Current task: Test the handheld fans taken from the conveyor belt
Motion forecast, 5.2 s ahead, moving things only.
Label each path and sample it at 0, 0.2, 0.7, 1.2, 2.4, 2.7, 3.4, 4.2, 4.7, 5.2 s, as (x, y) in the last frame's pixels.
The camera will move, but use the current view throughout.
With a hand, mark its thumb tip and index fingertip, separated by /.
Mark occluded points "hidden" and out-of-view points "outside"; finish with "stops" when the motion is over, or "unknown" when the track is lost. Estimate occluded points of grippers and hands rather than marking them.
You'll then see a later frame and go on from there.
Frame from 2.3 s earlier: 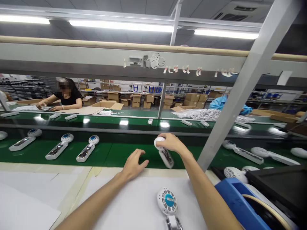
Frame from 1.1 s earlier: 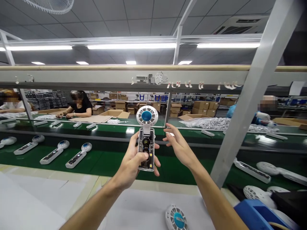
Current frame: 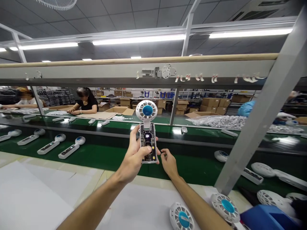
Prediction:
white handheld fan with blue hub: (147, 132) (149, 132) (146, 132) (142, 130) (97, 147) (87, 151) (131, 145) (121, 153) (161, 160) (161, 160)
white handheld fan with blue hub: (242, 170) (242, 170) (242, 170) (242, 170) (193, 158) (189, 160) (163, 148) (235, 121) hidden hidden
white handheld fan with blue hub: (278, 175) (278, 175) (278, 175) (278, 175) (278, 175) (278, 175) (278, 175) (278, 175) (189, 156) (165, 151)
left hand: (152, 145)/(143, 125) (153, 148)/(143, 126) (150, 141)/(141, 125) (147, 138)/(138, 124) unknown
right hand: (162, 154)/(161, 152) (163, 155)/(161, 152) (163, 154)/(162, 152) (163, 152)/(161, 150) (183, 154)/(188, 152) (177, 157)/(182, 151) (163, 150)/(165, 149) (187, 136)/(187, 116) (208, 138)/(200, 113) (217, 136)/(209, 108)

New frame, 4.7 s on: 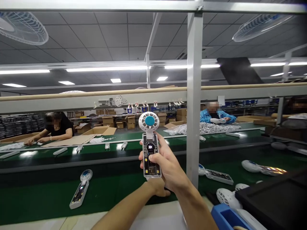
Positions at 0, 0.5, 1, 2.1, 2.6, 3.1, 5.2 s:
white handheld fan with blue hub: (151, 144) (162, 147) hidden hidden (113, 182) (104, 188) (104, 188)
white handheld fan with blue hub: (146, 175) (131, 172) (109, 194) (62, 158) (69, 158) (67, 159) hidden
white handheld fan with blue hub: (215, 174) (215, 174) (215, 174) (215, 174) (215, 174) (147, 180) (137, 148)
left hand: (167, 149)/(174, 146) (133, 169)/(130, 161) (113, 192)/(110, 192) (96, 168)/(96, 143) stops
right hand: (148, 156)/(148, 133) (152, 153)/(154, 128) (147, 155)/(149, 130) unknown

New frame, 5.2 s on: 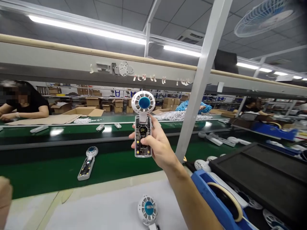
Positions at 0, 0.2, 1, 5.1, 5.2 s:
white handheld fan with blue hub: (143, 124) (143, 123) (151, 120) (103, 163) (105, 165)
right hand: (141, 140)/(143, 113) (142, 139)/(145, 113) (147, 136)/(147, 112) (130, 155)/(132, 154) (131, 155)/(133, 155)

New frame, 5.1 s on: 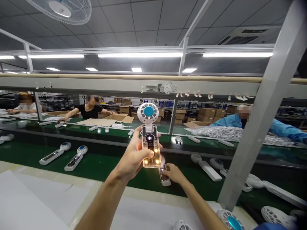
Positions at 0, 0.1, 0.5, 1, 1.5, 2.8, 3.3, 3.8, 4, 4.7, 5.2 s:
white handheld fan with blue hub: (164, 172) (163, 174) (64, 148) stops
white handheld fan with amber lights: (150, 135) (150, 135) (148, 134) (147, 134) (129, 145) (155, 172) (79, 154) stops
white handheld fan with blue hub: (206, 167) (206, 167) (206, 167) (206, 167) (206, 167) (206, 167) (173, 164) (162, 175) (172, 165) (159, 138) (155, 136)
white handheld fan with blue hub: (222, 169) (222, 169) (222, 169) (222, 169) (222, 169) (214, 174) (207, 181) hidden hidden (189, 143) (181, 145)
left hand: (157, 151)/(151, 128) (158, 150)/(151, 128) (155, 147)/(151, 131) (155, 145)/(150, 130) (140, 133)/(134, 136) (146, 163)/(141, 159) (166, 168)/(161, 162) (151, 147)/(151, 147) (148, 144)/(149, 145) (159, 148)/(148, 130) (158, 148)/(148, 126)
right hand: (162, 170)/(163, 169) (163, 169)/(164, 170) (172, 165)/(173, 161) (181, 163)/(182, 160) (179, 164)/(181, 160) (178, 172)/(181, 169) (172, 177)/(175, 171) (172, 154)/(172, 155) (178, 149)/(176, 146) (179, 151)/(180, 132) (177, 155)/(177, 133)

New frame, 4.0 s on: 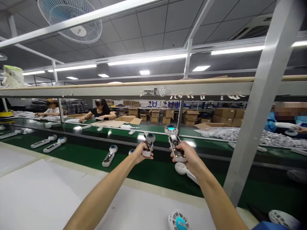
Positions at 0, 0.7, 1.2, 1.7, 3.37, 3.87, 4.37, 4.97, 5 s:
white handheld fan with blue hub: (149, 145) (141, 126) (144, 128) (144, 129) (127, 132) (134, 131) (145, 128) (137, 151) (136, 152)
white handheld fan with blue hub: (175, 143) (151, 124) (152, 128) (150, 127) hidden hidden (169, 137) (159, 143) (158, 142)
left hand: (150, 141)/(152, 142) (153, 141)/(147, 127) (152, 141)/(146, 124) (152, 141)/(150, 128) (145, 140)/(138, 132) unknown
right hand: (176, 146)/(174, 143) (170, 144)/(175, 129) (168, 147)/(172, 130) (171, 149)/(170, 133) unknown

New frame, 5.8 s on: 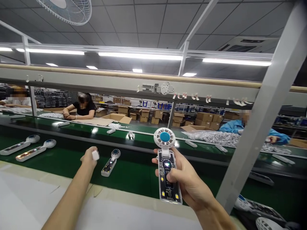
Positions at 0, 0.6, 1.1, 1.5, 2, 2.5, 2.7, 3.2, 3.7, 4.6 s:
white handheld fan with blue hub: (167, 165) (154, 165) (146, 166) (107, 178) stops
white handheld fan with blue hub: (94, 155) (91, 136) (104, 132) (97, 133) (88, 134) (98, 136) (119, 138) (139, 143) stops
white handheld fan with blue hub: (203, 172) (203, 172) (203, 172) (203, 172) (135, 167) (139, 154) (154, 145) (173, 146) (170, 146) (168, 147)
left hand: (97, 146)/(94, 146) (115, 133)/(117, 129) (116, 134)/(114, 126) (116, 137)/(114, 126) (117, 138)/(115, 127) (126, 143)/(125, 127) (135, 150)/(132, 127) (146, 157)/(142, 132) (146, 155)/(142, 133) (144, 154)/(141, 136)

